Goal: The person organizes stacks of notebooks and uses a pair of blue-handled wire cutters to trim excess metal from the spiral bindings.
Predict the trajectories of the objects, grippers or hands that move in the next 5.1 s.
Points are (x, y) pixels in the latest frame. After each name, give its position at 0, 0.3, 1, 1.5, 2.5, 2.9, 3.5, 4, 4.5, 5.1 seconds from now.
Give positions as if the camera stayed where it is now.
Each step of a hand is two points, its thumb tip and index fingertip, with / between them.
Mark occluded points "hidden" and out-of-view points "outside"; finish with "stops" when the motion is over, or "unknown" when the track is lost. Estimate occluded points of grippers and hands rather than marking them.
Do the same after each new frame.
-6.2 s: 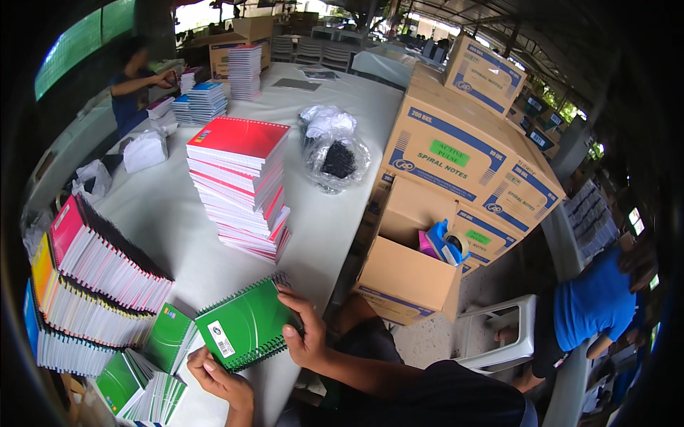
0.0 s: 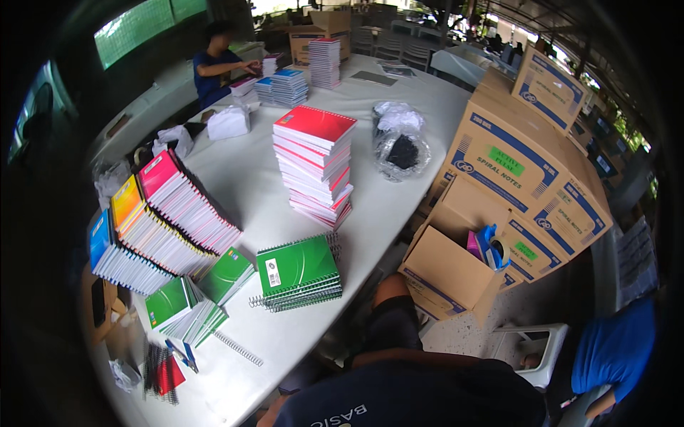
green notebook: (169, 301) (169, 301) (172, 299) (291, 337) (283, 324) (283, 326) (280, 336) (282, 354) (283, 359) (269, 340)
metal spiral coil: (237, 348) (237, 348) (237, 348) (237, 348) (239, 340) (233, 342) (222, 357) (228, 360) (246, 357) (227, 348)
left hand: (303, 386)/(300, 373) (292, 404)/(297, 397) (187, 323)/(180, 308) (264, 349)/(251, 325) (239, 336)/(244, 347) (239, 333)/(242, 339) (260, 339)/(228, 308) (295, 379)/(245, 351) (270, 351)/(229, 322) (245, 325)/(239, 338)

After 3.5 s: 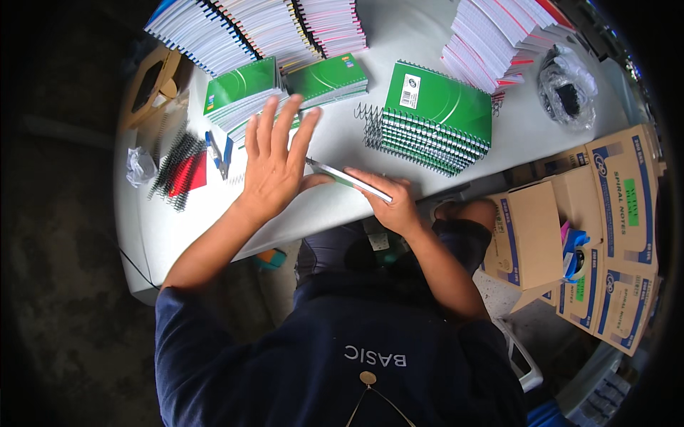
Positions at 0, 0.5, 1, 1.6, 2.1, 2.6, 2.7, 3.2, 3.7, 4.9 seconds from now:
green notebook: (348, 180) (339, 204) (338, 210) (333, 179) (327, 201) (319, 215) (328, 214) (334, 195) (338, 189) (431, 36)
metal spiral coil: (267, 172) (275, 178) (309, 183) (282, 161) (276, 183) (299, 210) (293, 203) (318, 195) (322, 190) (477, 9)
left hand: (325, 172)/(313, 112) (337, 242)/(303, 176) (339, 192)/(305, 129) (322, 144)/(301, 158) (332, 247)/(295, 186) (346, 257)/(310, 189) (348, 254)/(318, 187) (352, 207)/(359, 190) (350, 194)/(354, 186) (415, 70)/(410, 31)
right hand: (359, 188)/(350, 170) (354, 203)/(335, 186) (348, 210)/(335, 196) (334, 183)/(327, 171) (336, 205)/(319, 187) (329, 220)/(311, 204) (329, 219)/(314, 198) (334, 203)/(331, 193) (331, 196)/(328, 186) (540, 141)/(552, 107)

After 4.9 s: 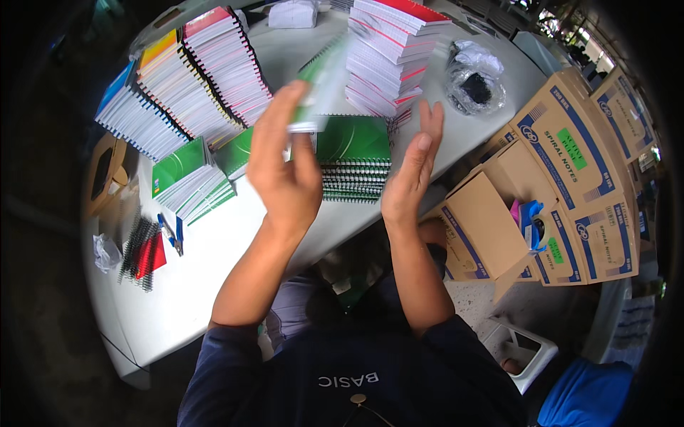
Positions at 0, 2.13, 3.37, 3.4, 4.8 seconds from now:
green notebook: (318, 85) (340, 133) stops
green notebook: hidden (267, 230) (265, 232) (265, 232) (276, 256)
metal spiral coil: hidden hidden (212, 231) (211, 230) (246, 246)
left hand: (302, 120)/(289, 90) (155, 244)/(151, 235) (235, 238)/(213, 199) (240, 234)/(206, 190) (320, 300)/(285, 248)
right hand: (428, 136)/(441, 102) (277, 234)/(262, 220) (278, 236)/(264, 223) (278, 238)/(264, 223) (283, 263)/(267, 243)

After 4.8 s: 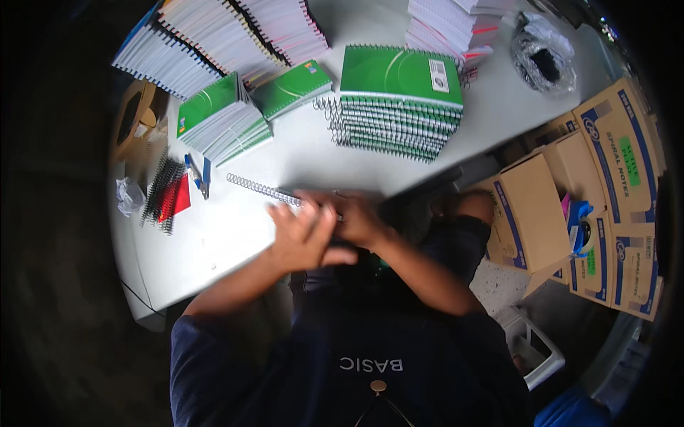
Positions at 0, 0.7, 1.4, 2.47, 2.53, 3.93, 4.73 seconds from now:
green notebook: (310, 207) (320, 194) (423, 51) (405, 73) stops
green notebook: (291, 89) (291, 89) (291, 89) (291, 89) (289, 80) (304, 172) (303, 173)
metal spiral coil: (276, 193) (291, 188) (417, 47) hidden hidden hidden hidden
left hand: (352, 262)/(321, 201) (337, 205)/(344, 187) (351, 58)/(344, 33) (303, 79)/(295, 68) (300, 91)/(293, 78) (163, 186)/(158, 190) (249, 172)/(244, 164)
right hand: (317, 216)/(302, 192) (318, 203)/(310, 188) (485, 71)/(481, 46) (445, 154)/(492, 121) (429, 176)/(480, 135) (316, 179)/(300, 160) (316, 178)/(302, 163)

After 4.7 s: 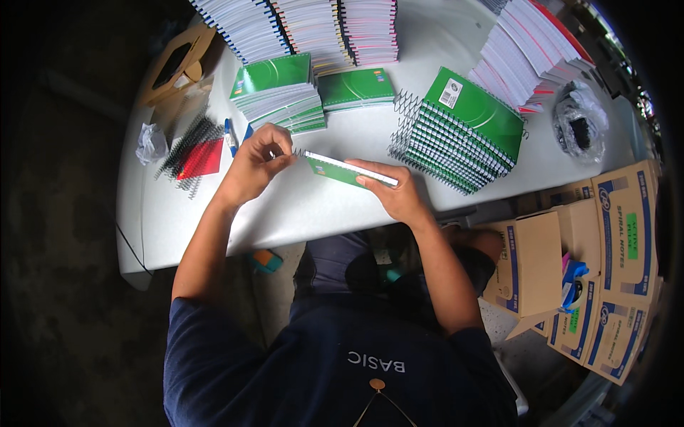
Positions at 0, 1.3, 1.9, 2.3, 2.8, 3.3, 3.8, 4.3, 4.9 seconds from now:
green notebook: (349, 172) (351, 208) (357, 207) (357, 191) (369, 189) (366, 189) (482, 37) (479, 109) (484, 110)
metal spiral coil: (286, 153) (291, 173) (313, 169) (339, 179) (364, 180) (367, 180) (502, 39) (489, 89) (493, 91)
left hand: (297, 156)/(293, 146) (353, 247)/(325, 173) (366, 259)/(356, 185) (373, 264)/(371, 207) (391, 199)/(393, 184) (385, 204)/(394, 193) (461, 87)/(462, 55) (415, 71)/(408, 87) (416, 75)/(420, 74)
right hand: (359, 180)/(350, 162) (354, 213)/(341, 191) (356, 215)/(348, 187) (359, 204)/(357, 178) (358, 195)/(357, 184) (360, 196)/(359, 188) (542, 159)/(555, 141) (490, 127)/(519, 125) (537, 145)/(548, 120)

